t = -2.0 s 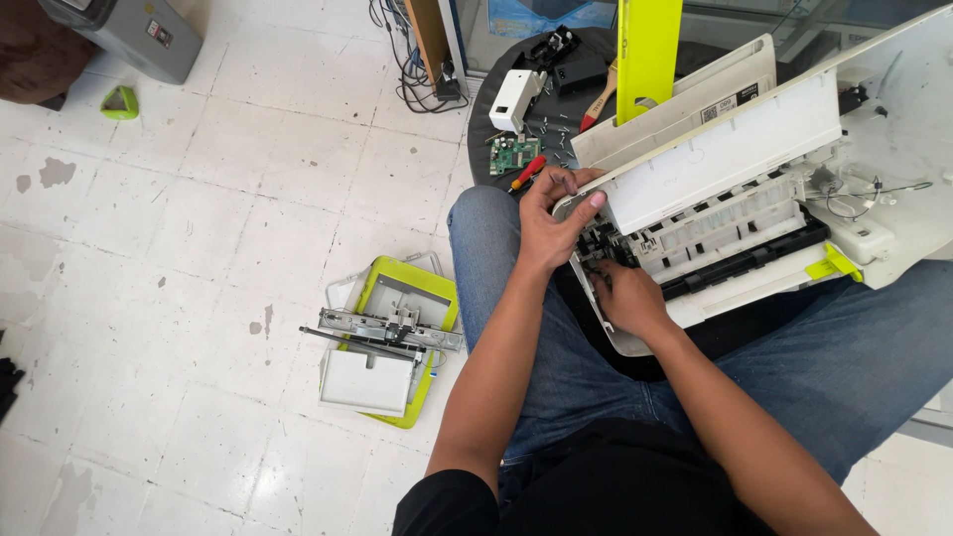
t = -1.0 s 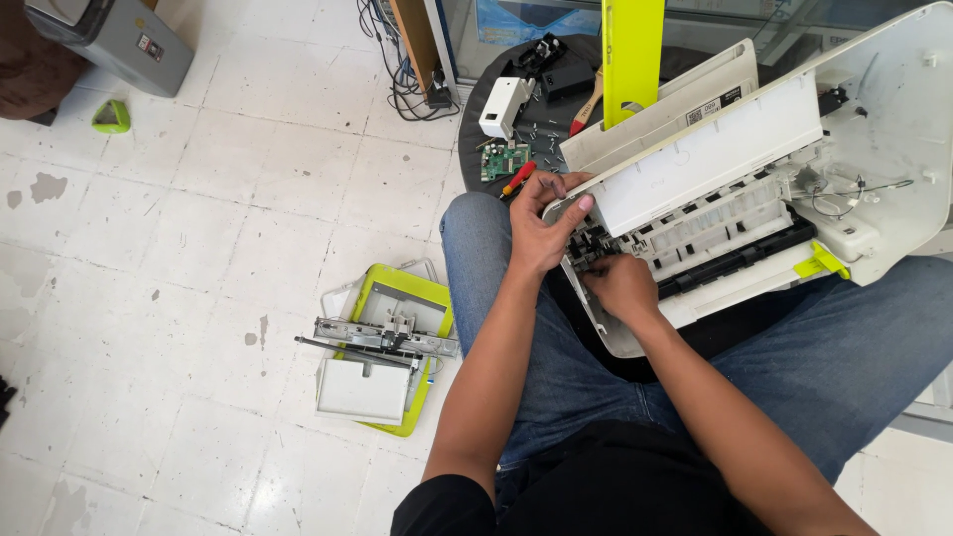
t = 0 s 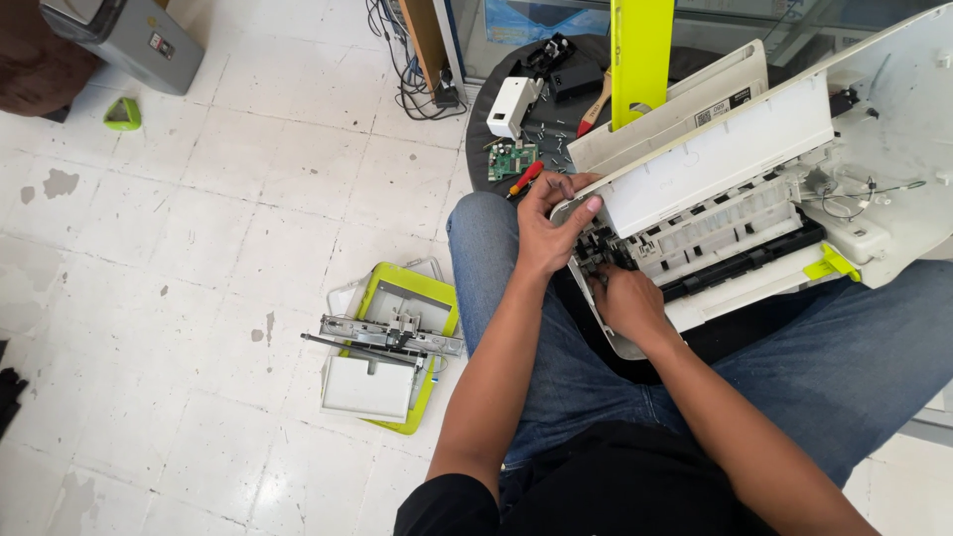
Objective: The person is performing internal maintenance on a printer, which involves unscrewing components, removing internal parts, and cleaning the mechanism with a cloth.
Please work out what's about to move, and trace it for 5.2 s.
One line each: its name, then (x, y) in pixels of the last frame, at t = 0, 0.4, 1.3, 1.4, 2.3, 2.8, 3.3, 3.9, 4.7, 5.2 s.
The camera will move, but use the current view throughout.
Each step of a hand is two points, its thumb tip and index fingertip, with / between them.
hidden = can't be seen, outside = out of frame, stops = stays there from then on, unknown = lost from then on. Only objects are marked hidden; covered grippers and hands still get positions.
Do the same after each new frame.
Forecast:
crumpled ink-stained wipe: (597, 278) (601, 278) hidden hidden hidden (604, 280) (597, 287) (604, 286) (615, 288) (651, 288)
right hand: (595, 285)/(598, 272) (593, 275)/(596, 264) (592, 282)/(590, 274) (592, 279)/(591, 271) (587, 276)/(595, 267) (594, 278)/(599, 267) (588, 273)/(596, 268) (594, 277)/(592, 272) (599, 284)/(602, 276) (639, 275)/(629, 248)

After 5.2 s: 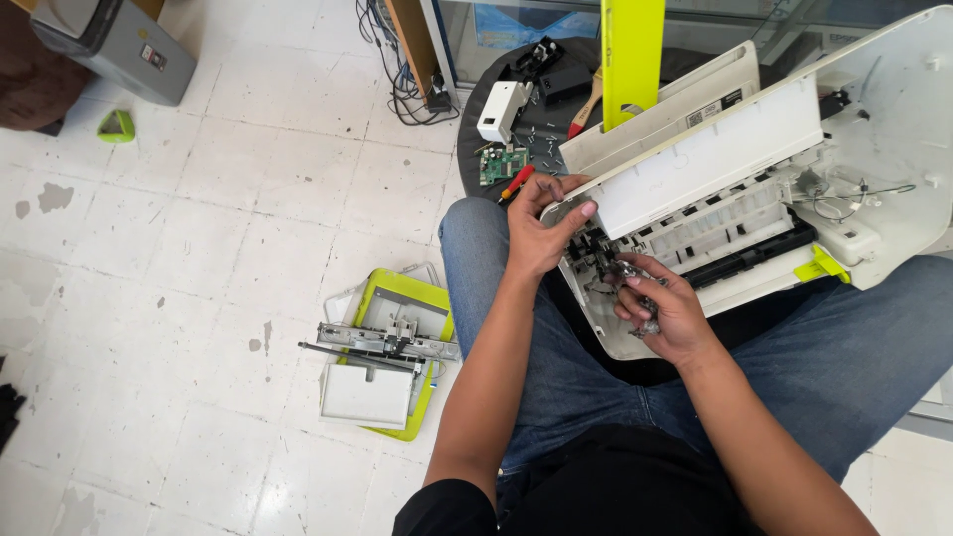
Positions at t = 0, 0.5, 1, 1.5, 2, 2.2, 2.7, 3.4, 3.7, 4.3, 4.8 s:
open white printer body: (740, 194) (754, 212) (706, 206) (700, 202) (699, 200) (741, 200) (753, 204) (746, 203) (732, 202) (743, 202) (745, 203)
crumpled ink-stained wipe: (640, 293) (698, 312) outside outside outside outside (650, 312) hidden hidden (624, 365) hidden
left hand: (593, 206)/(558, 201) (585, 208)/(556, 198) (553, 200)/(529, 205) (547, 200)/(528, 206) (541, 202)/(524, 202) (569, 210)/(543, 209) (599, 219)/(562, 216) (596, 213)/(564, 211) (595, 217)/(561, 215) (591, 210)/(560, 212) (598, 206)/(565, 205)
right hand: (628, 281)/(618, 253) (683, 297)/(678, 276) outside outside outside outside (654, 320)/(664, 291) (604, 302)/(598, 302) (603, 309)/(600, 311) (630, 365)/(630, 365) (601, 301)/(602, 306)

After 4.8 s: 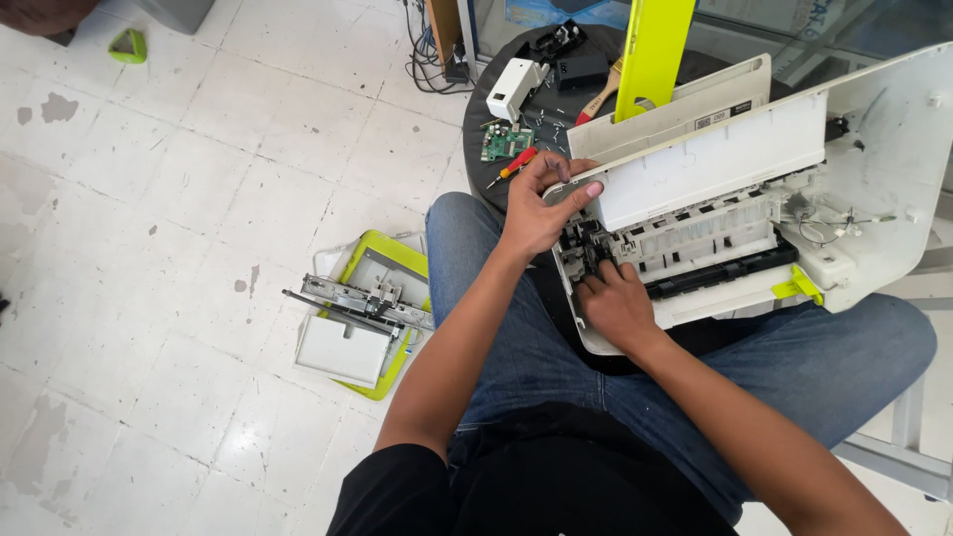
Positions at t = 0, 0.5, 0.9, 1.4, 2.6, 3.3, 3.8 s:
open white printer body: (740, 205) (737, 210) (731, 203) (727, 200) (736, 203) (759, 198) (760, 210)
crumpled ink-stained wipe: hidden hidden hidden (600, 275) (580, 286) (723, 295) (753, 298)
right hand: (587, 289)/(588, 294) (583, 288)/(583, 291) (585, 274)/(585, 281) (598, 279)/(606, 266) (572, 287)/(576, 279) (735, 302)/(743, 286) (755, 314)/(770, 306)

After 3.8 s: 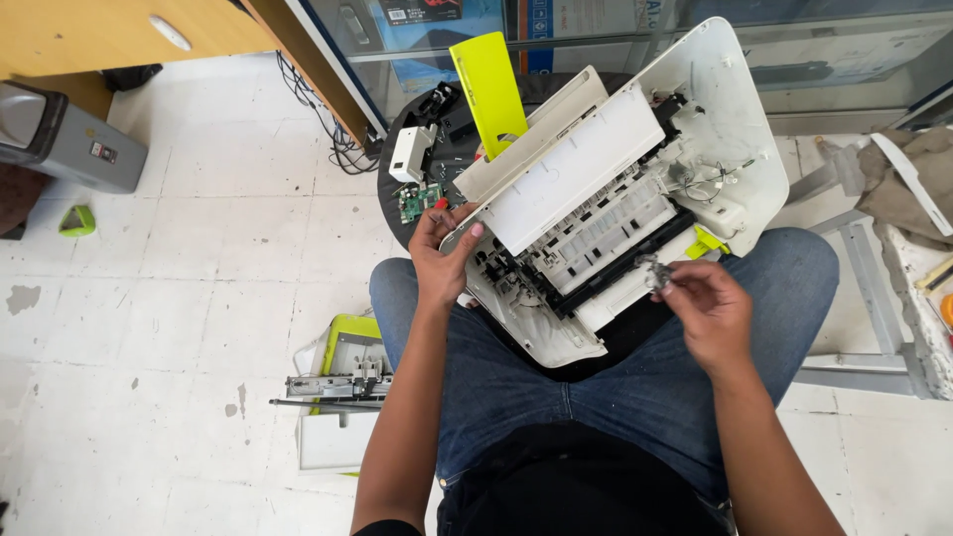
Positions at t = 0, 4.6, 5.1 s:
open white printer body: (618, 201) (548, 156) (596, 172)
left hand: (481, 224)/(454, 229) (463, 215)/(453, 210) (482, 213)/(465, 190)

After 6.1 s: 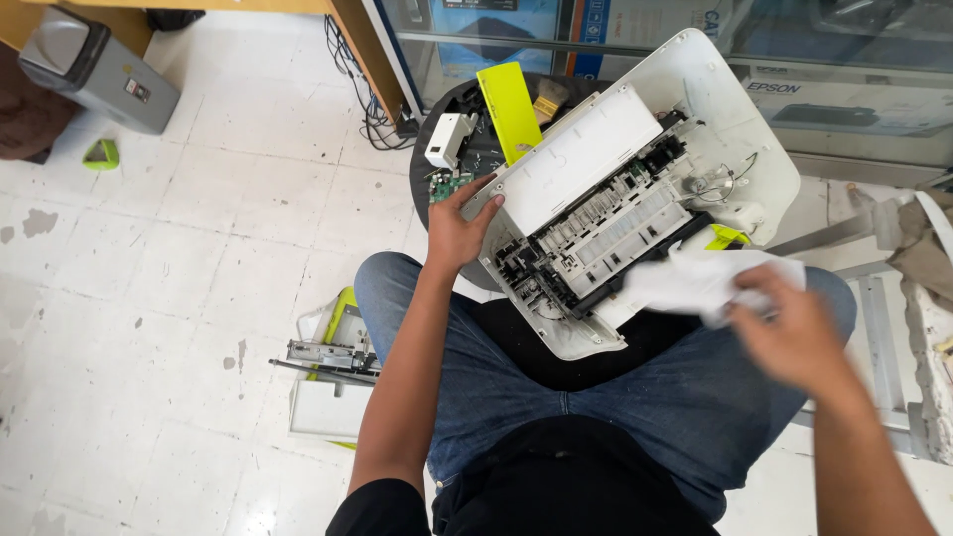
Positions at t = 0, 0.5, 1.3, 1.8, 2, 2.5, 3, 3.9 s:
clean white wipe: (707, 284) (672, 385) (637, 402) (723, 271) (667, 247) (652, 247) (649, 240) (609, 280)
left hand: (501, 198)/(493, 177) (497, 201)/(488, 180) (518, 217)/(510, 192) (527, 226)/(514, 200) (538, 228)/(518, 206) (548, 223)/(530, 206) (544, 227)/(529, 211) (541, 227)/(528, 212)
right hand: (732, 314)/(730, 293) (716, 369)/(694, 360) (643, 385)/(639, 376) (746, 262)/(730, 252) (665, 246)/(678, 236) (667, 256)/(663, 252) (643, 253)/(645, 236) (605, 276)/(603, 269)

